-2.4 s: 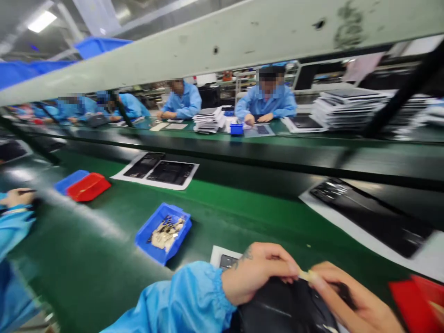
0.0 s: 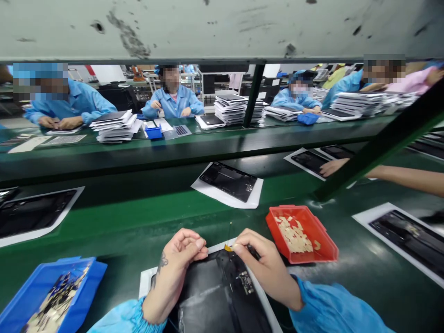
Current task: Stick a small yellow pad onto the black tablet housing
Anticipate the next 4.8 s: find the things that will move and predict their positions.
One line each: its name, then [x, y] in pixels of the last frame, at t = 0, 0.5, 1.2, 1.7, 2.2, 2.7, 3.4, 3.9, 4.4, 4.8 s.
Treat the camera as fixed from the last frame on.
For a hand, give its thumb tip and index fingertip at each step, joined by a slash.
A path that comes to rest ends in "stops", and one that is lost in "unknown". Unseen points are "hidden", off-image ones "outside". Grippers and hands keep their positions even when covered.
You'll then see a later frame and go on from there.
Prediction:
small yellow adhesive pad: [228, 248] [323, 232] [315, 249] [308, 249] [307, 253] [282, 241] [191, 252] [166, 255] stops
black tweezers: [253, 251] [352, 248] [343, 257] [338, 265] [338, 268] [329, 261] [268, 252] [213, 244] [177, 264] [186, 283]
left hand: [205, 239]/[200, 240] [284, 227]/[291, 227] [319, 247]/[311, 250] [310, 244]/[308, 250] [310, 250]/[308, 259] [283, 238]/[277, 241] [189, 249]/[188, 238] [162, 251]/[173, 241] stops
right hand: [238, 244]/[239, 255] [332, 237]/[329, 242] [321, 247]/[322, 257] [314, 253]/[312, 250] [316, 254]/[310, 259] [319, 248]/[316, 257] unknown

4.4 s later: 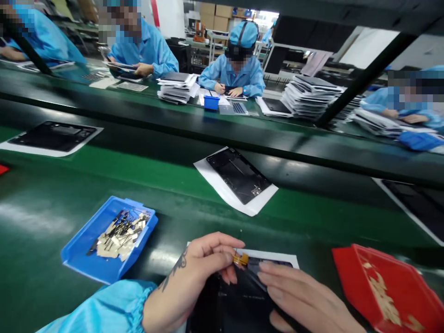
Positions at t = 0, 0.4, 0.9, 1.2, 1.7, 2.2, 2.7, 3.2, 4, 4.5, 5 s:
small yellow adhesive pad: [241, 259] [242, 262] [243, 266] [245, 278] [258, 250] [224, 250] [220, 255] [218, 256] [215, 261] stops
black tweezers: [267, 289] [273, 317] [274, 281] [274, 265] [275, 244] [243, 230] [239, 234] [240, 235] [236, 240] stops
left hand: [236, 253]/[244, 248] [235, 256]/[246, 251] [237, 260]/[249, 254] [237, 267]/[268, 265] outside/[258, 313] [206, 265]/[214, 255] [204, 265]/[214, 266] [202, 266]/[215, 263] [207, 284]/[217, 275] [207, 282]/[215, 275] [208, 280]/[214, 274]
right hand: [276, 309]/[261, 293] [263, 304]/[258, 301] [267, 318]/[255, 314] unknown

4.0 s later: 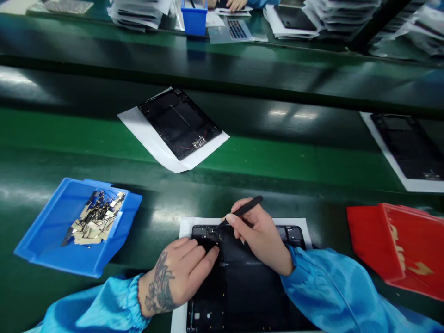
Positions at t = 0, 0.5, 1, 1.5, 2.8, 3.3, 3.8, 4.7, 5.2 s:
black tweezers: [239, 212] [237, 213] [237, 213] [237, 214] [238, 214] [239, 214] [238, 213] [246, 235] [249, 219]
left hand: [208, 257]/[218, 249] [208, 255]/[216, 248] [208, 253]/[215, 247] [207, 254]/[216, 246] [207, 256]/[217, 246] [207, 254]/[216, 245] [208, 249]/[211, 228] stops
right hand: [228, 215]/[233, 211] [226, 217]/[231, 214] [226, 217]/[229, 215] [226, 217]/[230, 215] [226, 217]/[229, 217] [226, 217]/[229, 217] [225, 217]/[229, 215] [227, 235]/[231, 233] [233, 219]/[236, 219]

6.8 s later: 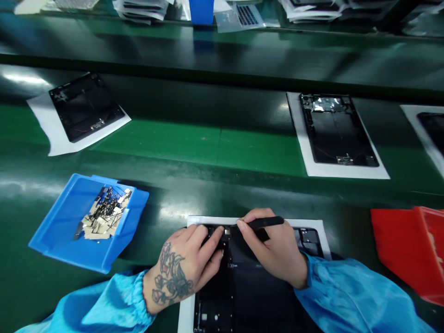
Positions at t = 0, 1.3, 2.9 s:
black tweezers: [258, 224] [258, 222] [285, 235]
left hand: [219, 250]/[222, 228] [218, 249]/[228, 230] [215, 258]/[223, 238]
right hand: [243, 221]/[245, 222] [241, 222]/[244, 219] [277, 230]/[263, 246]

